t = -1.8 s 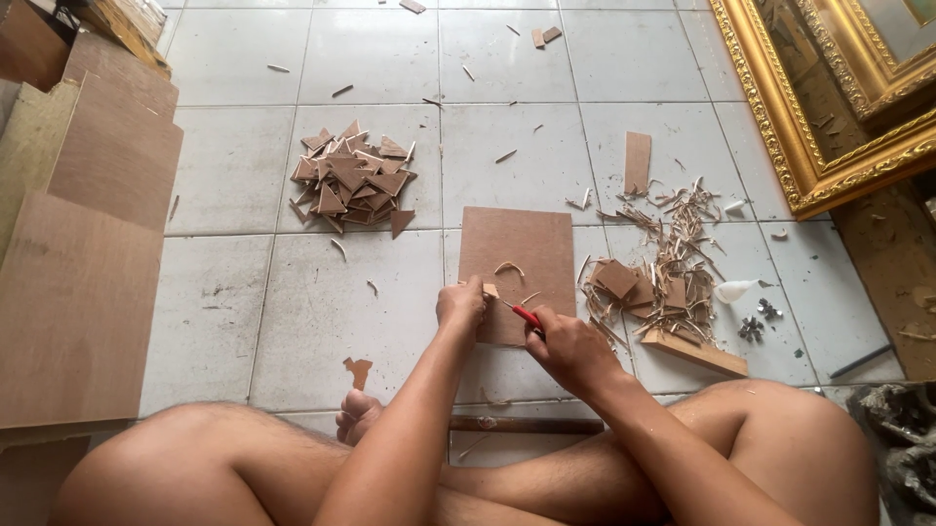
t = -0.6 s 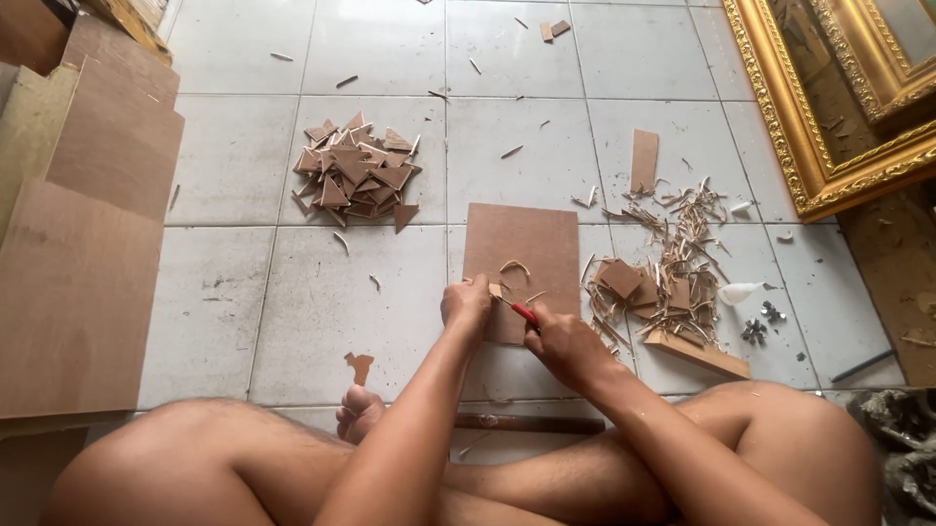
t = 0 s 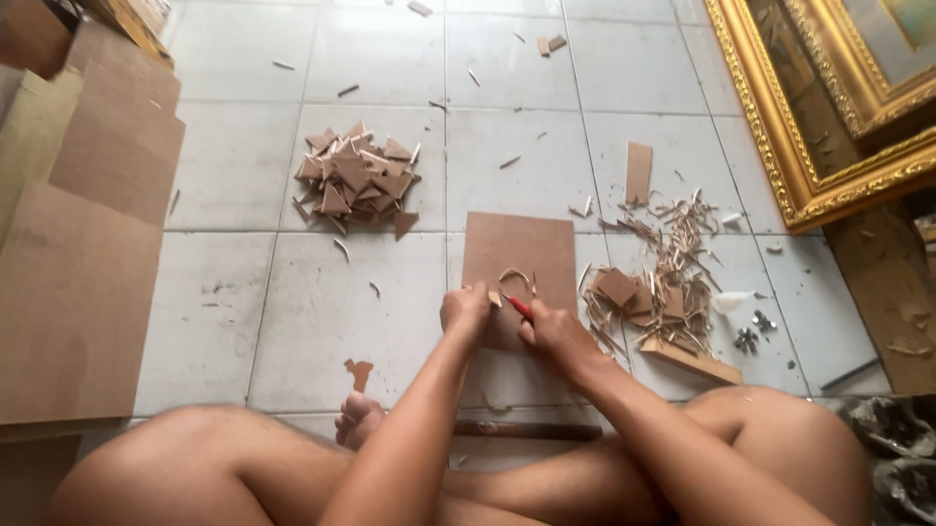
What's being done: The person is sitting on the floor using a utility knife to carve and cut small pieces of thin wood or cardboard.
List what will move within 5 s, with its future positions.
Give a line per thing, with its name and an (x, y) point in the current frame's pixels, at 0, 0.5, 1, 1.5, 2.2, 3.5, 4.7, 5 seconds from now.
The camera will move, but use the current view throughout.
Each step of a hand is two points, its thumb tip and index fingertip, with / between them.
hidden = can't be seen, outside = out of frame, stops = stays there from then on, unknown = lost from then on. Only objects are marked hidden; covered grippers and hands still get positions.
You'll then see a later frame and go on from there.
red utility knife: (519, 307) (510, 304) (561, 287) (548, 292) (527, 316) (521, 315) stops
small triangular wood piece: (494, 298) (492, 298) (514, 297) (510, 287) (495, 293) stops
left hand: (483, 288)/(477, 303) (485, 289)/(482, 303) (509, 288)/(505, 303) (509, 293)/(504, 303) (482, 290)/(491, 302) stops
right hand: (526, 324)/(534, 324) (518, 322)/(528, 320) (536, 298)/(537, 303) (526, 296)/(528, 317) (524, 325)/(536, 332) (524, 325)/(537, 331) (526, 332)/(539, 325) (526, 330)/(539, 322)

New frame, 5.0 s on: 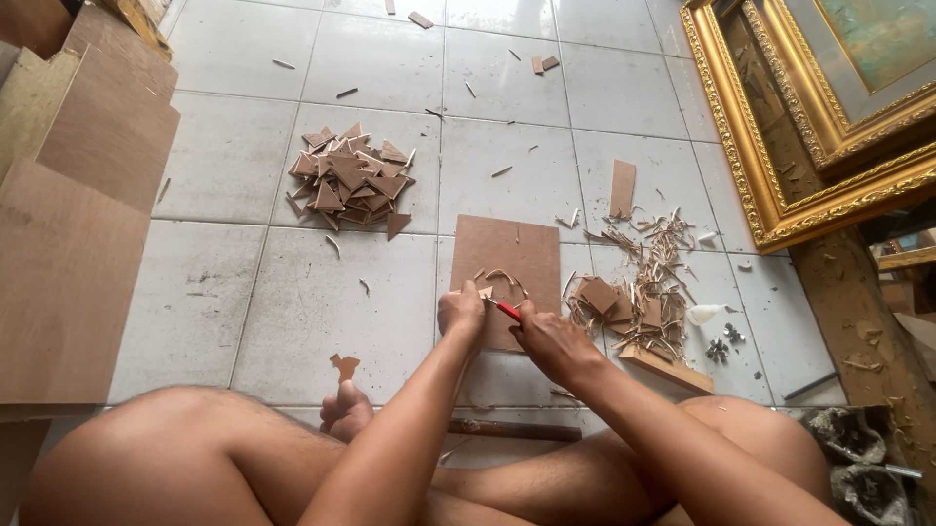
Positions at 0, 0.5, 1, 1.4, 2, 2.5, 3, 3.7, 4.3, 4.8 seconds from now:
red utility knife: (507, 311) (508, 310) (509, 299) (513, 313) (512, 314) (522, 304) (526, 302) (521, 307) (524, 298) (524, 297)
left hand: (474, 288)/(480, 300) (471, 288)/(481, 300) (477, 291)/(481, 302) (477, 293)/(482, 305) (478, 294)/(484, 306) (454, 300)/(465, 260) (490, 289)/(491, 287) (490, 292)/(492, 299) stops
right hand: (514, 332)/(526, 325) (514, 333)/(525, 327) (517, 322)/(528, 318) (517, 335)/(527, 331) (511, 334)/(526, 335) (515, 314)/(519, 324) (516, 315)/(519, 327) (515, 318)/(529, 328) (512, 309)/(527, 322) (512, 309)/(527, 325)

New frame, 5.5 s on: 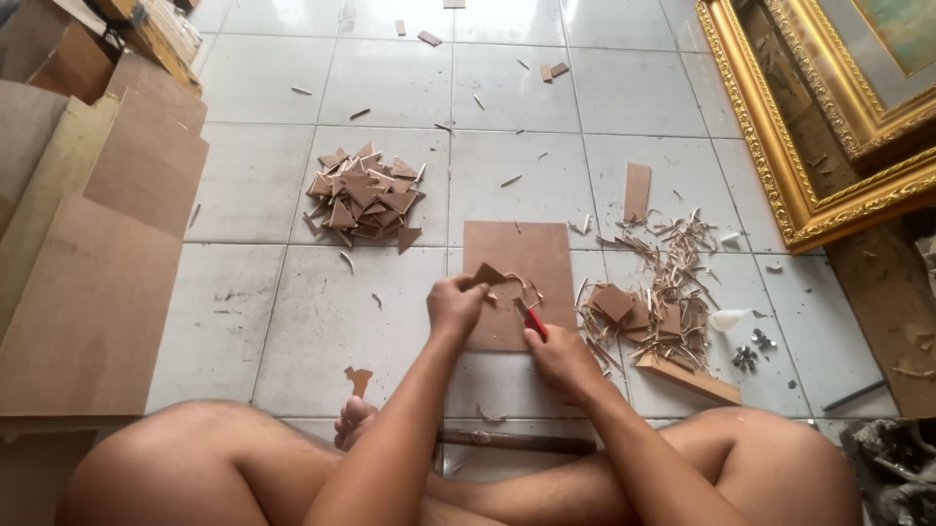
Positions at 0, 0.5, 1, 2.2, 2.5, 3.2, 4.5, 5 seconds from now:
red utility knife: (532, 321) (556, 293) (572, 304) (534, 237) (651, 286) (569, 284) (522, 288) (530, 311)
small triangular wood piece: (488, 275) (522, 308) hidden (394, 207) stops
small square wood piece: (613, 302) (613, 302) (613, 302) (613, 302) (612, 302) (550, 288) (506, 292) (520, 295)
left hand: (487, 287)/(484, 283) (525, 324)/(523, 321) (538, 331)/(539, 281) (532, 338)/(537, 327) (538, 383)/(537, 344) (497, 297)/(494, 291) (509, 300)/(502, 295) (513, 299)/(501, 290)
right hand: (525, 329)/(532, 347) (537, 317)/(535, 315) (555, 315)/(555, 326) (501, 255)/(499, 259) (633, 304)/(637, 303) (539, 317)/(562, 285) (523, 305)/(535, 304) (529, 335)/(541, 335)

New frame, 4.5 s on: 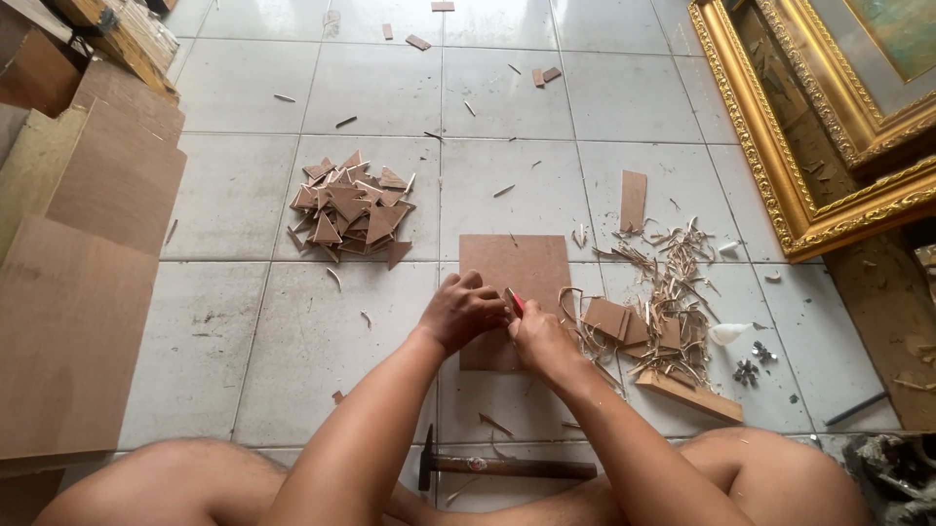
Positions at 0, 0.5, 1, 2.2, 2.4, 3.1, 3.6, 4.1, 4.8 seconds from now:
red utility knife: (516, 305) (525, 330) (574, 348) (512, 289) (513, 292) (511, 289) (520, 322) (540, 347) (550, 321)
small square wood piece: (500, 308) (514, 311) (513, 313) (498, 296) (499, 295) (499, 297) (509, 297) (508, 302) (526, 337)
left hand: (504, 319)/(496, 314) (508, 317)/(495, 308) (505, 324)/(506, 308) (491, 304)/(486, 306) (494, 303)/(489, 302) (501, 305)/(487, 301) (503, 304)/(488, 296) (509, 315)/(502, 300) (526, 336)/(523, 331)
right hand: (518, 323)/(530, 321) (525, 355)/(537, 353) (564, 366)/(559, 373) (512, 308)/(525, 308) (510, 306)/(523, 308) (507, 306)/(521, 308) (515, 344)/(530, 346) (536, 363)/(541, 366) (536, 335)/(540, 331)

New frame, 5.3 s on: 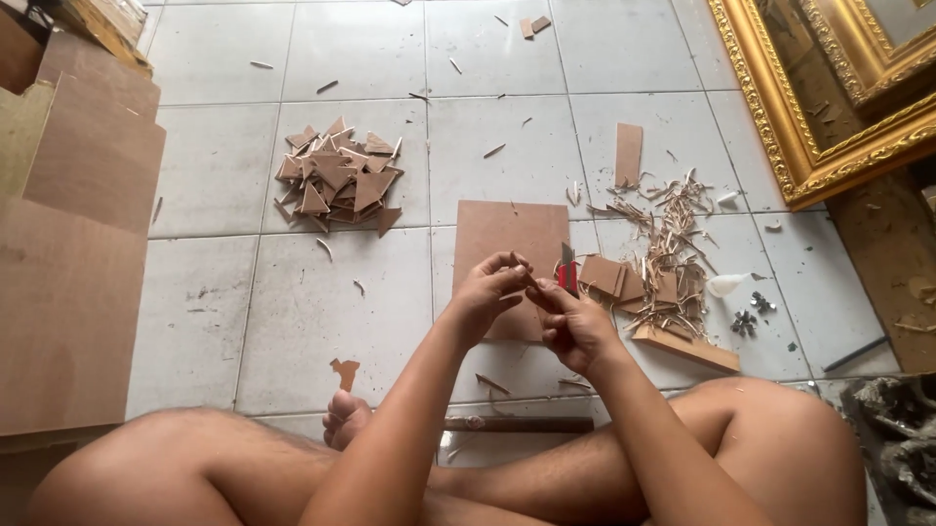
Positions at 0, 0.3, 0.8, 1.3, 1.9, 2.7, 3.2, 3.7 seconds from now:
red utility knife: (566, 276) (557, 273) (518, 293) (515, 304) (519, 307) (526, 308) (526, 311) (564, 294)
small square wood piece: (532, 286) (514, 282) (499, 282) (499, 296) (501, 286) (502, 285) (502, 286) (504, 295)
left hand: (527, 267)/(528, 262) (510, 273)/(514, 265) (488, 276)/(496, 276) (488, 286)/(492, 283) (496, 286)/(497, 284) (498, 284)/(498, 285) (495, 284)/(496, 288) (503, 289)/(503, 289)
right hand: (540, 282)/(539, 282) (527, 286)/(530, 285) (512, 308)/(523, 311) (510, 325)/(535, 314) (511, 326)/(533, 322) (519, 324)/(540, 326) (520, 327)/(542, 328) (544, 291)/(532, 303)

